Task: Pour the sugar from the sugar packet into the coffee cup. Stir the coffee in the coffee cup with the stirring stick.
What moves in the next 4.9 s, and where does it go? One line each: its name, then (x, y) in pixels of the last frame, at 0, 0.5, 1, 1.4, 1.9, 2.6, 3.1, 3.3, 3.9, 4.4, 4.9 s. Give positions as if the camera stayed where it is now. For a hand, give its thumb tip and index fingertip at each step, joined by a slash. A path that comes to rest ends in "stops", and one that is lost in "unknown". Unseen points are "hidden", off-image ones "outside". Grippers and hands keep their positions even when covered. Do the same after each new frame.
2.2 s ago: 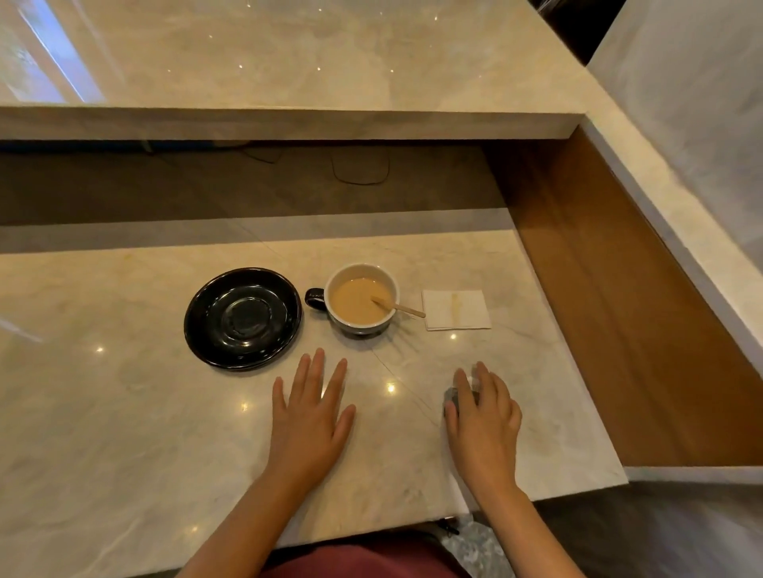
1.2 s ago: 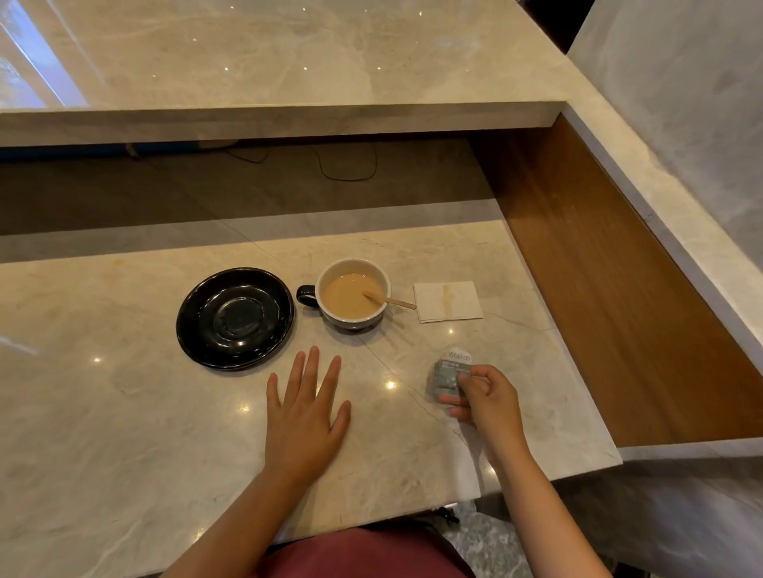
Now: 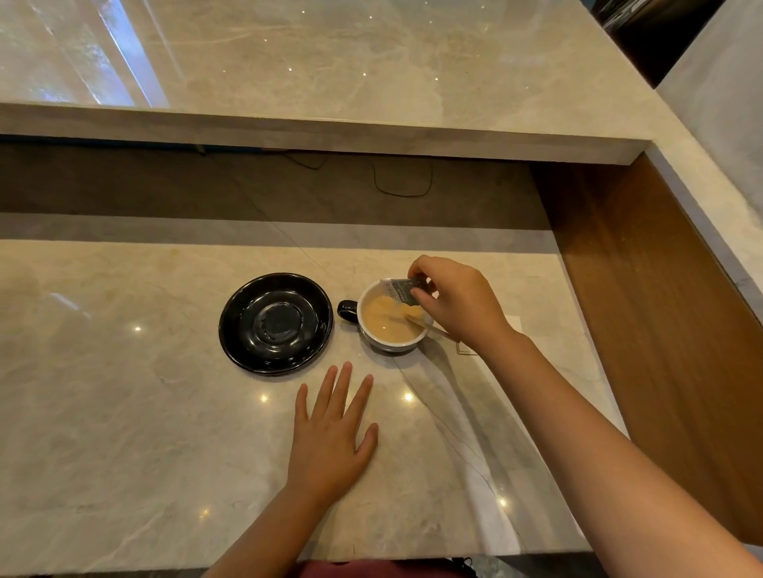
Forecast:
small grey-green sugar packet: (404, 291) (430, 277) (476, 316) (486, 370) (482, 422) (479, 425) stops
wooden stirring stick: (429, 327) (429, 327) (429, 327) (429, 327) (429, 327) (429, 327) (424, 330) (425, 319) (410, 318) (406, 316) (423, 335)
right hand: (410, 290)/(411, 279) (436, 279)/(444, 271) (478, 326)/(474, 317) (495, 384)/(496, 378) (490, 428)/(497, 416) (445, 365)/(455, 335) (435, 338)/(433, 344) (442, 324)/(435, 322) (433, 318)/(421, 312) (429, 314)/(418, 309) (444, 330)/(435, 331)

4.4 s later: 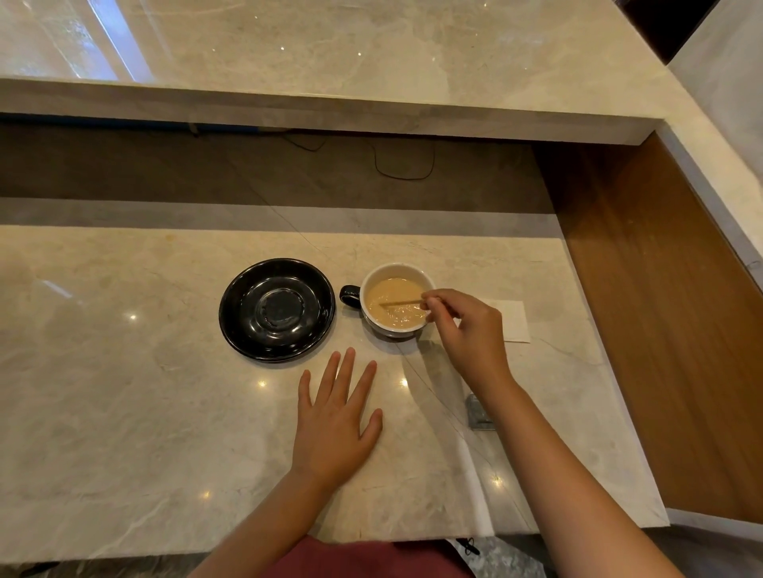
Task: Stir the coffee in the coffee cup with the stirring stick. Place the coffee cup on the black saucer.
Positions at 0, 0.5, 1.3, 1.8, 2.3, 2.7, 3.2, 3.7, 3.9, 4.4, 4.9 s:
wooden stirring stick: (411, 301) (428, 321) (411, 312) (439, 299) (422, 301) (431, 319) (450, 318) (532, 326) (533, 328) (507, 341) (503, 338)
right hand: (435, 299)/(424, 294) (451, 315)/(441, 316) (432, 311)/(420, 307) (454, 299)/(449, 297) (444, 304)/(432, 301) (461, 317)/(448, 315) (496, 328)/(487, 319) (573, 349)/(571, 334) (558, 354)/(555, 340) (528, 397)/(525, 379) (523, 408)/(517, 386)

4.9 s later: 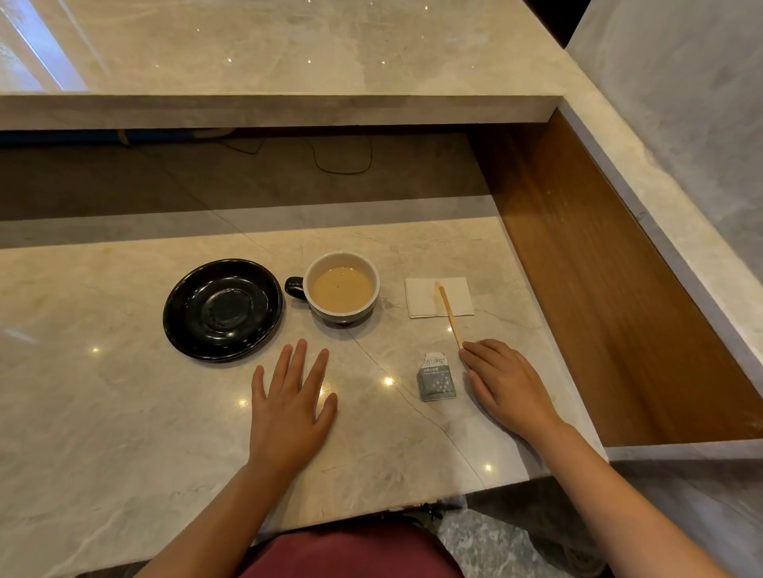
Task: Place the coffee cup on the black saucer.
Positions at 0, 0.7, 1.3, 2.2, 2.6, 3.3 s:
black coffee cup with white interior: (341, 287) (341, 287) (338, 288) (278, 279) (217, 284) (206, 291)
right hand: (470, 371)/(464, 352) (362, 308)/(369, 266) (323, 319)/(321, 252) (264, 317)/(259, 246) (213, 322)/(196, 252) (195, 331)/(190, 260)

